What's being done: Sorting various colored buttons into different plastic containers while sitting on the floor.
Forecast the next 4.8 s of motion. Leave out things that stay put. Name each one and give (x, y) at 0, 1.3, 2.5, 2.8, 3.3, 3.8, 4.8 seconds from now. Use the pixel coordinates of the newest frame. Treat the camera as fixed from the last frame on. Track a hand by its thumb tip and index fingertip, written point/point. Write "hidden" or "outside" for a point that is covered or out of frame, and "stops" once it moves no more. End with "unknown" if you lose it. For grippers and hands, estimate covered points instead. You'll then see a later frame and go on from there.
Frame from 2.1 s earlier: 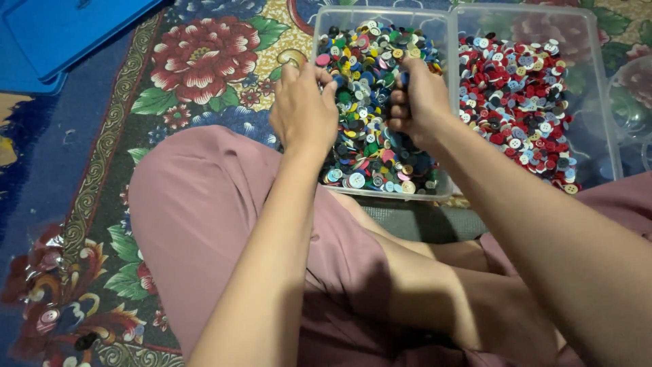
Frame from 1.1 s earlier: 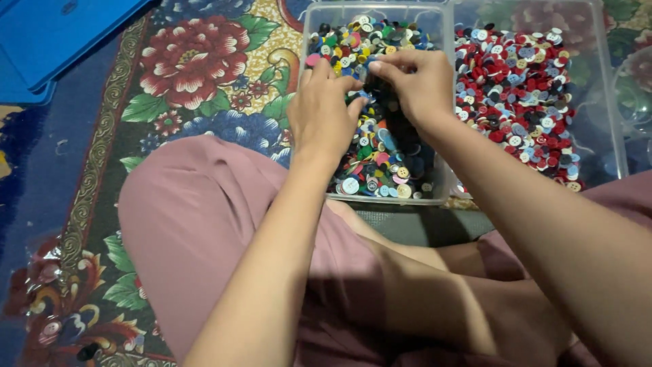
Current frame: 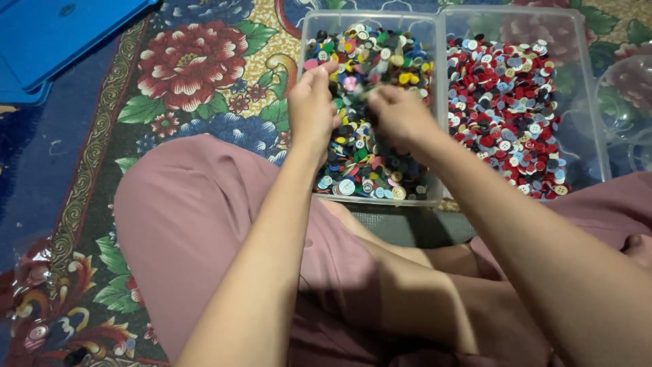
left hand: (320, 71)/(338, 63) (298, 83)/(304, 95) (324, 121)/(327, 115) (319, 128)/(326, 128) (343, 149)/(335, 138) (335, 151)/(340, 141) (348, 155)/(352, 154)
right hand: (374, 97)/(364, 98) (364, 102)/(357, 92) (412, 131)/(419, 166) (381, 187)/(385, 183) (404, 102)/(401, 95) (373, 192)/(363, 186) (373, 167)/(383, 139)

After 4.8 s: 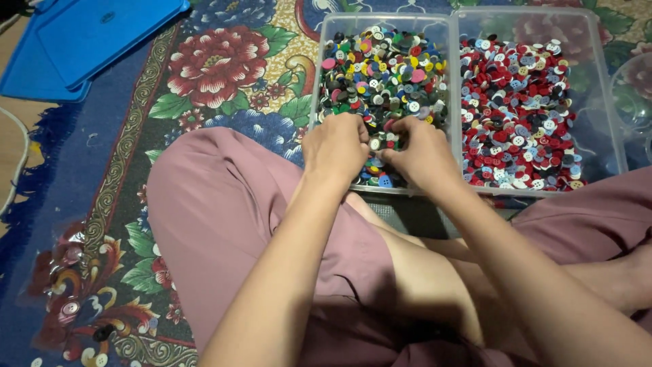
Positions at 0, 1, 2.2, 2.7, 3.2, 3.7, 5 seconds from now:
handful of blue buttons: hidden hidden (421, 120) (420, 124) (418, 130) (415, 136) (426, 153)
left hand: (359, 145)/(363, 145) (341, 129)/(340, 123) (345, 105)/(349, 114) (344, 115)/(352, 108) (360, 156)/(357, 152) (338, 106)/(341, 116) (347, 138)/(343, 132)
right hand: (383, 157)/(393, 131) (394, 151)/(402, 127) (406, 77)/(408, 105) (419, 108)/(421, 107) (380, 127)/(379, 109) (427, 99)/(419, 118) (420, 107)/(420, 127)

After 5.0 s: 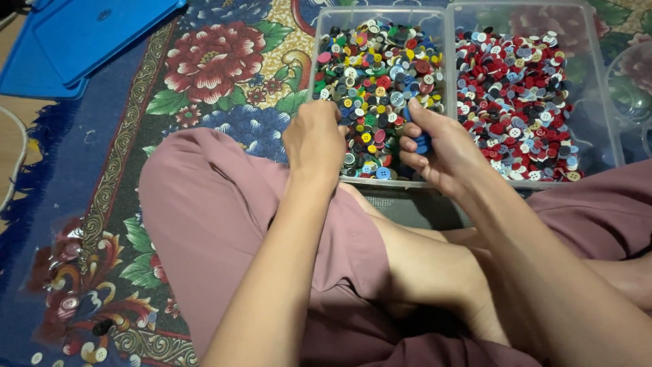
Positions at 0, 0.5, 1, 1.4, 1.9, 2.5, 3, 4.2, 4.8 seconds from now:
handful of blue buttons: (422, 143) (429, 136) (435, 134) (440, 133) (446, 136) hidden hidden hidden (440, 97)
handful of blue buttons: hidden hidden hidden hidden hidden hidden hidden (329, 121) (361, 118)
left hand: (342, 129)/(339, 123) (344, 125)/(349, 119) (322, 147)/(331, 145) (380, 162)/(366, 165) (341, 130)/(343, 129) (349, 156)/(351, 148) (360, 152)/(363, 159) (327, 94)/(341, 91) (363, 92)/(370, 94)
right hand: (415, 96)/(416, 117) (428, 96)/(423, 116) (392, 174)/(389, 171) (431, 96)/(439, 110) (436, 86)/(423, 104) (394, 126)/(394, 125) (413, 109)/(408, 91) (385, 76)/(391, 55) (433, 61)/(429, 66)

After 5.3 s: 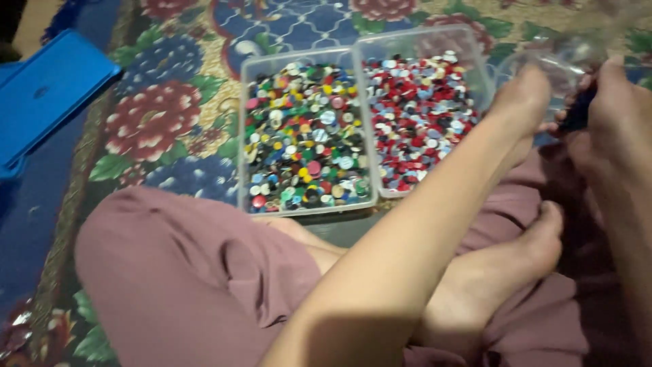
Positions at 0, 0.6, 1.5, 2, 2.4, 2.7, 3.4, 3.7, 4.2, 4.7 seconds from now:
handful of blue buttons: (578, 110) (533, 138) stops
handful of blue buttons: (387, 147) (538, 141) hidden hidden hidden hidden hidden hidden hidden hidden
left hand: (537, 70)/(567, 83) (503, 64)/(545, 80) (469, 244)/(458, 236) (393, 263)/(386, 269) (244, 175)/(243, 156) (264, 131)/(258, 112) (293, 125)/(297, 133) (250, 97)/(238, 91) (268, 109)/(244, 117) (249, 92)/(248, 83)
right hand: (623, 57)/(588, 86) (637, 92)/(639, 98) (435, 157)/(413, 146) (359, 192)/(354, 197) (343, 217)/(345, 211) (339, 208)/(339, 208) (319, 169)/(312, 162) (300, 116)/(293, 104) (309, 120)/(308, 115) (307, 92)/(309, 66)

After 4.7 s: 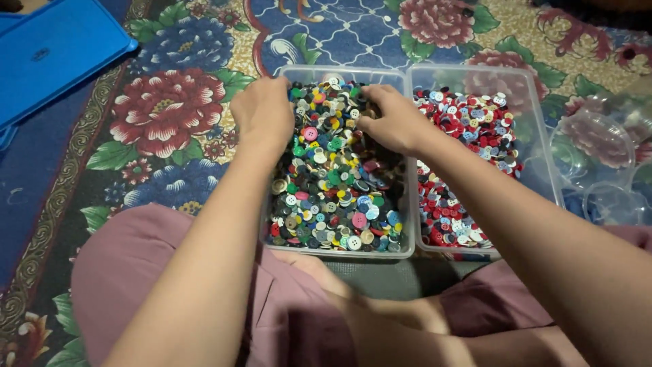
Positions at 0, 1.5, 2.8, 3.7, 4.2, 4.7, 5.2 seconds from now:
left hand: (284, 104)/(284, 93) (325, 141)/(329, 146) (370, 112)/(377, 112) (359, 112)/(352, 109) (348, 95)/(343, 106) (312, 116)/(309, 120) (294, 97)/(296, 131)
right hand: (357, 123)/(361, 91) (388, 145)/(372, 132) (390, 111)/(399, 109) (384, 108)/(399, 112) (426, 69)/(421, 102) (381, 99)/(381, 103) (378, 100)/(378, 97)

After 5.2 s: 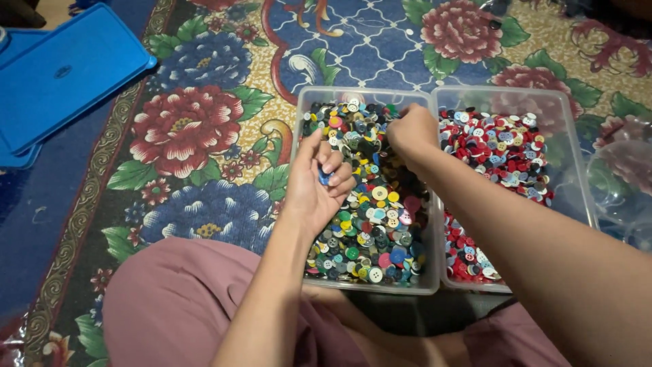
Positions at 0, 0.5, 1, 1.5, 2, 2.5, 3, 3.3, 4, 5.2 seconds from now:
handful of blue buttons: (324, 177) (327, 176) (341, 189) (331, 189) (333, 192) (333, 187) (338, 195) (341, 200) (348, 211) hidden
handful of blue buttons: hidden hidden hidden hidden hidden (398, 147) (401, 159) (402, 167) (406, 184) hidden
left hand: (315, 128)/(316, 162) (320, 128)/(322, 159) (377, 178)/(370, 173) (317, 166)/(331, 169) (323, 156)/(344, 150) (326, 154)/(345, 145) (340, 152)/(348, 147) (376, 117)/(359, 104) (367, 217)/(350, 208) (339, 105)/(342, 111)
right hand: (398, 123)/(398, 119) (382, 122)/(381, 120) (377, 157)/(379, 178) (373, 185)/(376, 163) (408, 138)/(399, 155) (406, 107)/(388, 127) (408, 140)/(412, 139) (411, 138)/(416, 138) (387, 193)/(394, 192) (390, 125)/(392, 121)

